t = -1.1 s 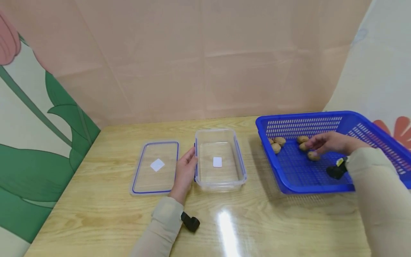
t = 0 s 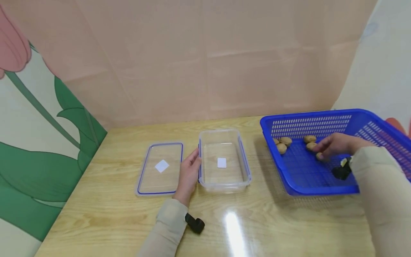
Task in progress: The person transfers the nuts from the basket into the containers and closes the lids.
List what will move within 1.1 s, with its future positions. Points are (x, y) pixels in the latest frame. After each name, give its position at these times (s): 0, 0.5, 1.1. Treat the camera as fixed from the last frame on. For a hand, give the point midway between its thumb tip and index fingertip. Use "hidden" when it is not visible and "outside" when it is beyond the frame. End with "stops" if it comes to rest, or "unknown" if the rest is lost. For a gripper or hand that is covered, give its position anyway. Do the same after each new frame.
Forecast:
brown walnut: (320, 156) (315, 147) (294, 129)
right hand: (325, 155) (321, 143) (300, 125)

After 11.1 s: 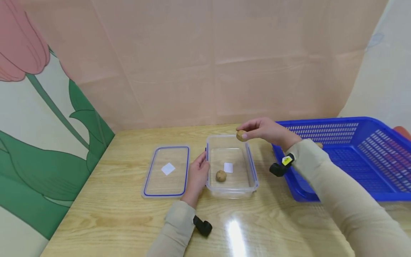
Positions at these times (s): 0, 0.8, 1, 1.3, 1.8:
brown walnut: (242, 135) (227, 156) (238, 167) stops
right hand: (248, 134) (231, 149) (233, 146) (238, 141) (258, 131)

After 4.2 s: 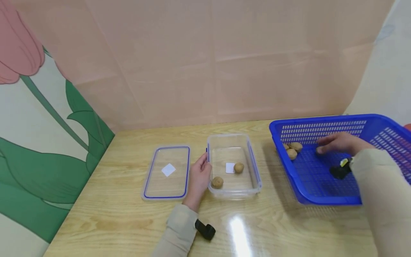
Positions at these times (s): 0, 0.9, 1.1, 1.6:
brown walnut: (321, 149) (314, 141) (313, 139) hidden
right hand: (324, 147) (317, 141) (318, 138) unknown

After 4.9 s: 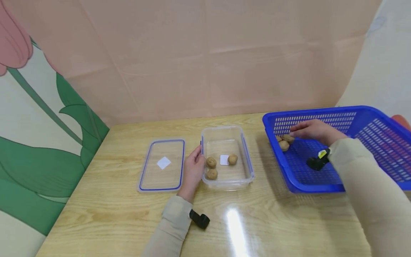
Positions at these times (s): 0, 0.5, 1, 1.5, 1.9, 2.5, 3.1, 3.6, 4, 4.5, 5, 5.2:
brown walnut: (288, 138) (288, 139) (289, 138) (291, 132) (294, 125) (290, 116) (274, 113) (258, 115) (241, 121) (231, 129) (218, 153) (218, 153)
right hand: (298, 132) (295, 138) (295, 138) (298, 131) (301, 123) (301, 115) (284, 110) (267, 113) (249, 119) (239, 125) stops

